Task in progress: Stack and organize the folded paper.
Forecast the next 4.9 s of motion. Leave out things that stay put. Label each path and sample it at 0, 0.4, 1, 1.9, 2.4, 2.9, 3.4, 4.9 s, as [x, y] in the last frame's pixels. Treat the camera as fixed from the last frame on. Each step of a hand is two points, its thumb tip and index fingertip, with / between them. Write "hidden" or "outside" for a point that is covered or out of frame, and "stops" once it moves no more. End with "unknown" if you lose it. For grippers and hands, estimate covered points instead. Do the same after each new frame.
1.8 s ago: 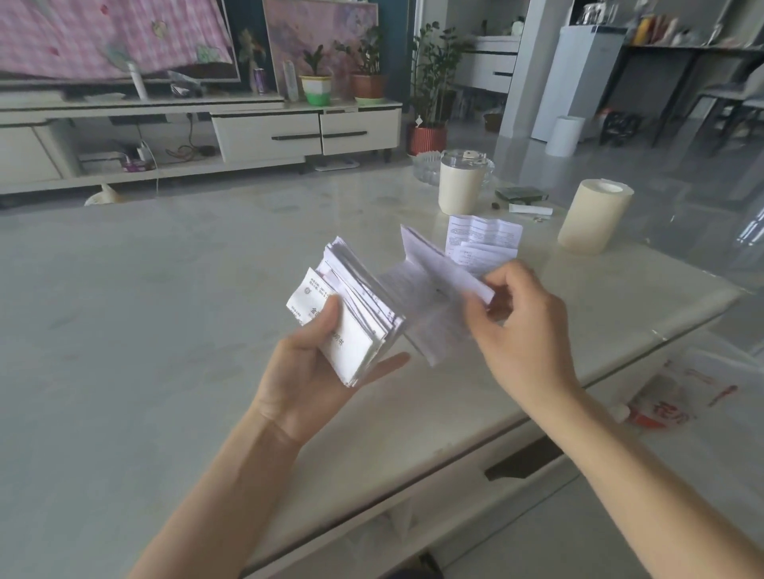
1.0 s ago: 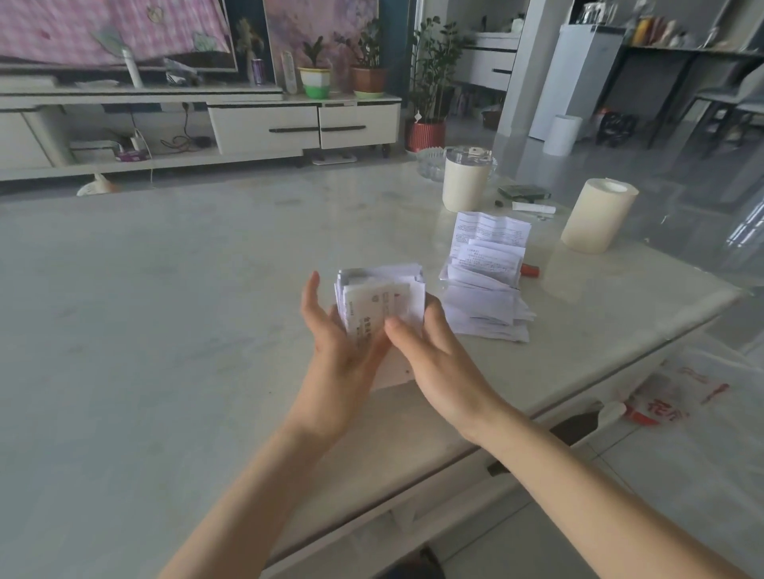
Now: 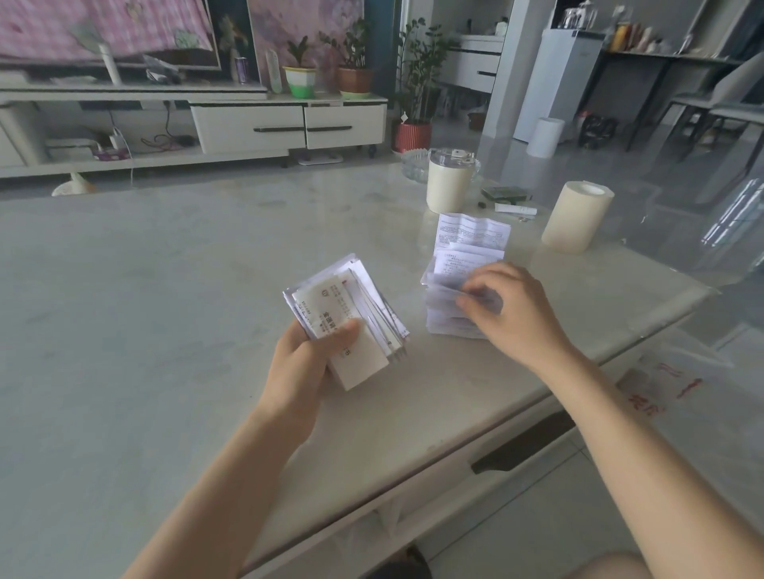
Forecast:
stack of folded papers: [346, 320] [346, 320] [343, 321] [341, 322] [327, 324] [345, 326] [346, 326] [357, 338]
small folded printed slip: hidden [456, 283] [436, 314] [445, 307] [333, 328] [340, 328] [338, 330] [343, 338]
folded white paper: hidden hidden hidden hidden [451, 310] [449, 311] [452, 290] hidden
left hand: [358, 323]/[367, 311] [358, 324]/[368, 312] [357, 324]/[368, 309] [354, 324]/[361, 311] [329, 336]/[353, 315] [350, 316]/[354, 306] [351, 316]/[356, 305] [361, 323]/[373, 313]
right hand: [465, 294]/[466, 293] [465, 296]/[482, 268] [431, 330]/[454, 316] [466, 290]/[469, 303] [355, 325]/[362, 335] [449, 310]/[451, 299] [464, 265]/[472, 270] [461, 349]/[482, 317]

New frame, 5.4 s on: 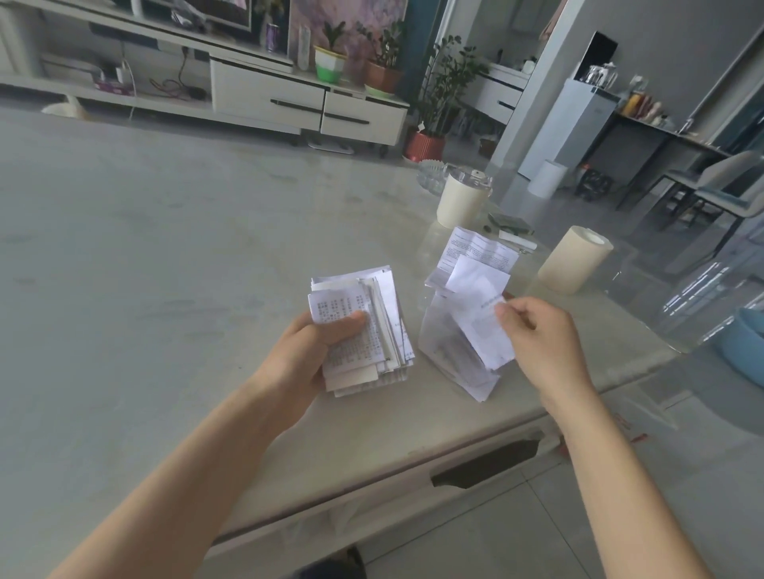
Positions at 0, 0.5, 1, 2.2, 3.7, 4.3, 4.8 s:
stack of folded papers: [361, 331] [349, 327] [357, 323] [348, 324] [355, 310] [354, 308] [333, 305]
folded paper slip: [483, 327] [347, 323] [346, 328] hidden hidden hidden hidden
folded printed slip: hidden [467, 349] [463, 362] [385, 318] [384, 324] [371, 313] hidden
folded white leaflet: hidden hidden hidden [465, 336] hidden [476, 301] [360, 303]
left hand: [367, 314]/[379, 307] [324, 270]/[387, 301] [359, 301]/[365, 291] [340, 285]/[373, 293] [376, 327]/[354, 289] [366, 313]/[379, 298] [370, 314]/[394, 305]
right hand: [496, 302]/[491, 316] [369, 309]/[377, 325] [456, 352]/[473, 346] [379, 317]/[382, 330] [407, 337]/[405, 304] [484, 284]/[491, 303] [370, 293]/[375, 296]

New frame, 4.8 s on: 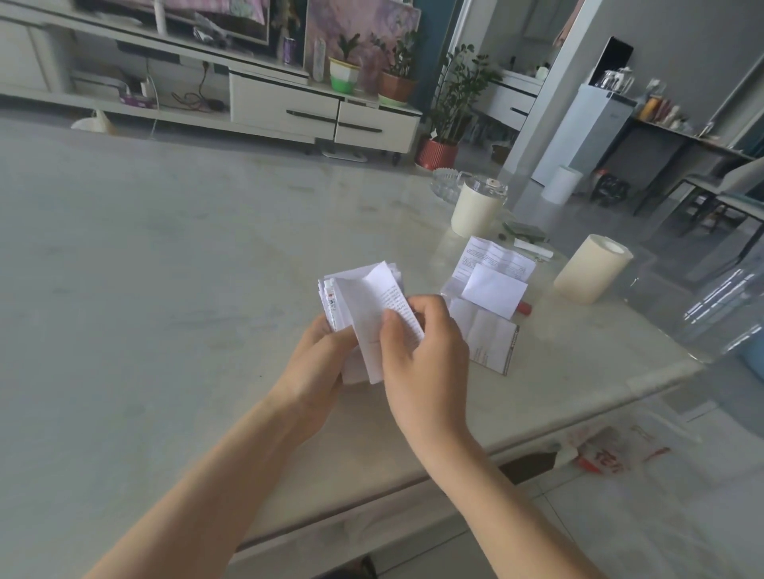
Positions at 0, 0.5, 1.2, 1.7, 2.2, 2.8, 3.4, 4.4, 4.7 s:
stack of folded papers: [352, 316] [374, 315] [378, 329] [379, 329] [389, 328] [400, 333] [381, 322] [366, 321] [358, 314]
folded white leaflet: [380, 315] [421, 293] hidden hidden hidden hidden hidden hidden hidden
thick folded paper: [485, 335] [485, 335] [474, 331] [442, 326] hidden hidden hidden hidden hidden
small blank folded paper: [494, 290] [494, 290] [494, 290] [494, 290] [494, 290] [494, 290] [503, 289] [373, 324] [364, 328]
left hand: [388, 325]/[413, 317] [375, 325]/[402, 308] [385, 336]/[396, 328] [362, 339]/[396, 315] [399, 339]/[402, 315] [412, 352]/[398, 311] [394, 336]/[395, 307] [352, 289]/[394, 306] [369, 306]/[380, 294]
right hand: [389, 304]/[393, 307] [430, 291]/[407, 283] [476, 339]/[492, 302] [433, 299]/[439, 313] [398, 314]/[399, 297] [398, 344]/[404, 318] [517, 298]/[518, 291] [378, 328]/[394, 346] [392, 314]/[393, 332]

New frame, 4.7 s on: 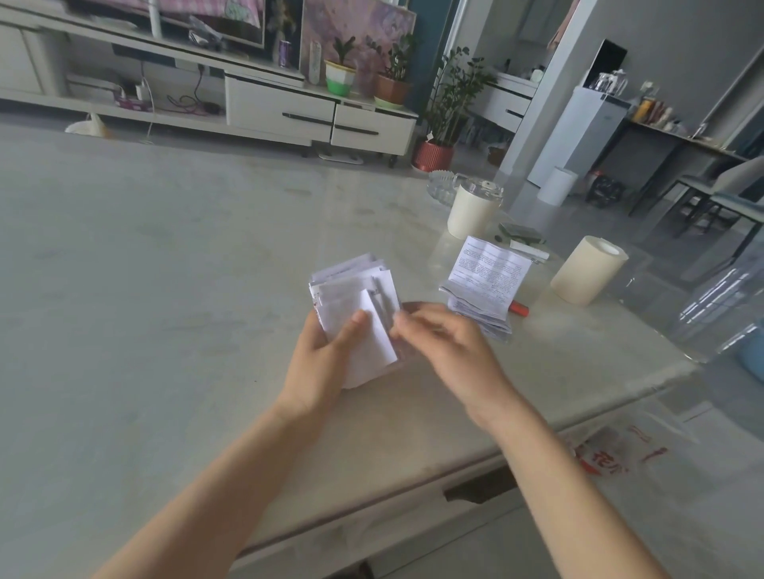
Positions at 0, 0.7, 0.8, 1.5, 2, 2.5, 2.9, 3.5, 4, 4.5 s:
stack of folded papers: [355, 318] [363, 321] [360, 315] [361, 314] [385, 333] [367, 321] [371, 320] [389, 325] [376, 311] [352, 301]
small blank folded paper: [361, 332] [357, 332] [347, 326] [340, 333] [353, 333] [365, 334] [353, 334] hidden hidden hidden
creased printed sheet: [487, 272] [486, 254] [478, 258] [414, 333] hidden hidden hidden hidden hidden hidden
thick folded leaflet: [480, 318] [480, 318] [480, 318] [480, 318] [480, 318] [470, 304] [435, 302] hidden hidden hidden
curled folded paper: hidden hidden hidden [482, 270] [482, 270] [482, 270] [482, 270] [482, 270] [482, 270] [466, 259]
left hand: [366, 310]/[377, 297] [365, 305]/[375, 296] [353, 303]/[373, 296] [366, 306]/[381, 297] [392, 343]/[366, 332] [371, 336]/[369, 295] [364, 323]/[381, 310] [392, 336]/[378, 308] [396, 317]/[378, 288] [356, 294]/[366, 279]
right hand: [389, 317]/[390, 335] [447, 289]/[460, 283] [497, 266]/[487, 256] [416, 280]/[414, 274] [388, 324]/[388, 317] [475, 333]/[479, 329] [434, 311]/[454, 280] [380, 359]/[396, 307] [475, 298]/[469, 291] [455, 272]/[453, 277]

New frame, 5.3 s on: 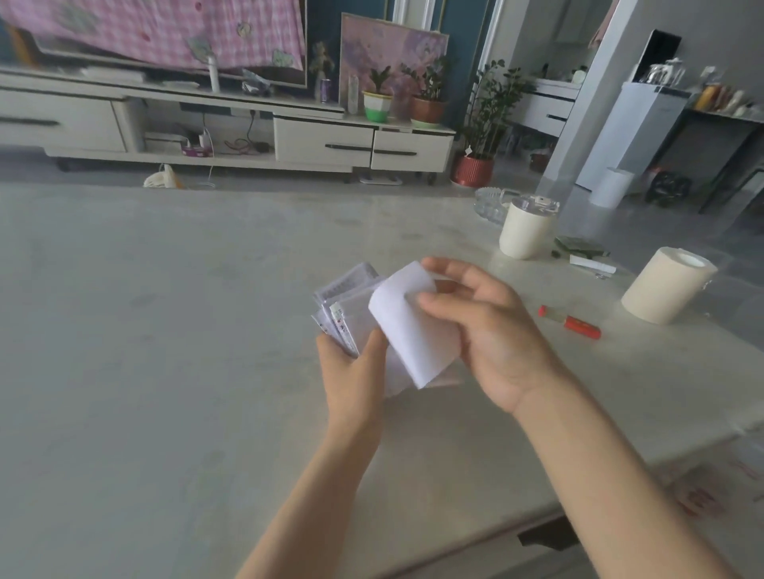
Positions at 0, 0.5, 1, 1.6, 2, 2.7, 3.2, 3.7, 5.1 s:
stack of folded papers: [362, 322] [356, 318] [334, 315] [369, 332] [432, 332] [323, 310] outside outside outside
curled folded paper: [415, 322] [398, 350] [400, 332] [378, 346] hidden hidden hidden hidden hidden
left hand: [387, 321]/[366, 324] [385, 331]/[364, 324] [357, 318]/[334, 324] [339, 293]/[383, 304] [439, 337]/[428, 313] [321, 322]/[311, 339] outside outside outside
right hand: [415, 300]/[417, 264] [406, 322]/[414, 298] [424, 321]/[427, 321] [397, 351]/[386, 323] [438, 359]/[428, 300] [337, 329]/[357, 319] outside outside outside

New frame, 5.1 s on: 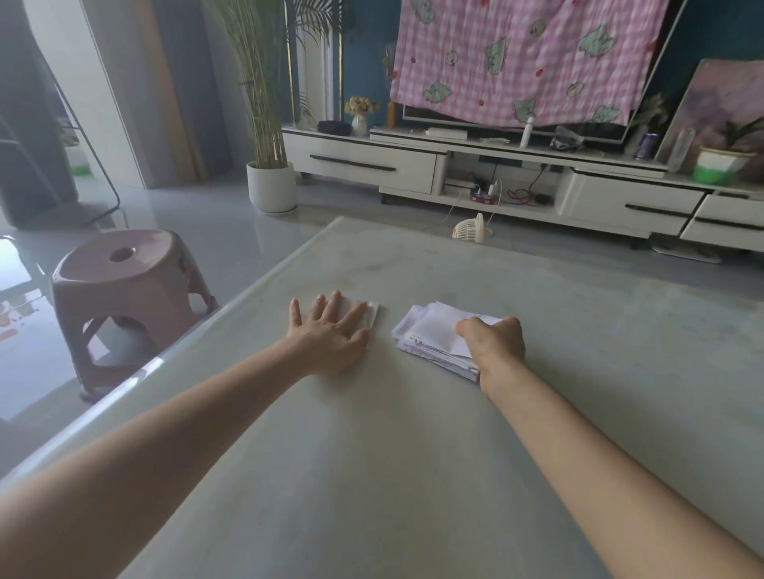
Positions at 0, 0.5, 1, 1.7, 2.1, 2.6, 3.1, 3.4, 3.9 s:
stack of folded papers: [442, 339] [444, 340] [441, 342] [467, 319] [452, 336] [442, 337] [436, 322] [428, 323] [434, 351]
small pile of folded papers: [356, 318] [322, 336] [341, 302] [433, 339] [437, 348] [434, 352] [433, 326] [425, 314] hidden
left hand: [369, 331]/[363, 300] [346, 343]/[332, 316] [366, 292]/[369, 287] [440, 308]/[431, 304] [443, 320]/[407, 299] [445, 350]/[400, 261] [436, 347]/[433, 314] [417, 323]/[379, 278] [431, 317]/[436, 292]
right hand: [465, 327]/[479, 324] [459, 332]/[467, 331] [457, 328]/[467, 327] [457, 321]/[472, 312] [444, 341]/[455, 319] [444, 354]/[456, 319] [448, 335]/[473, 297] [443, 311]/[454, 311] [439, 309]/[426, 292]

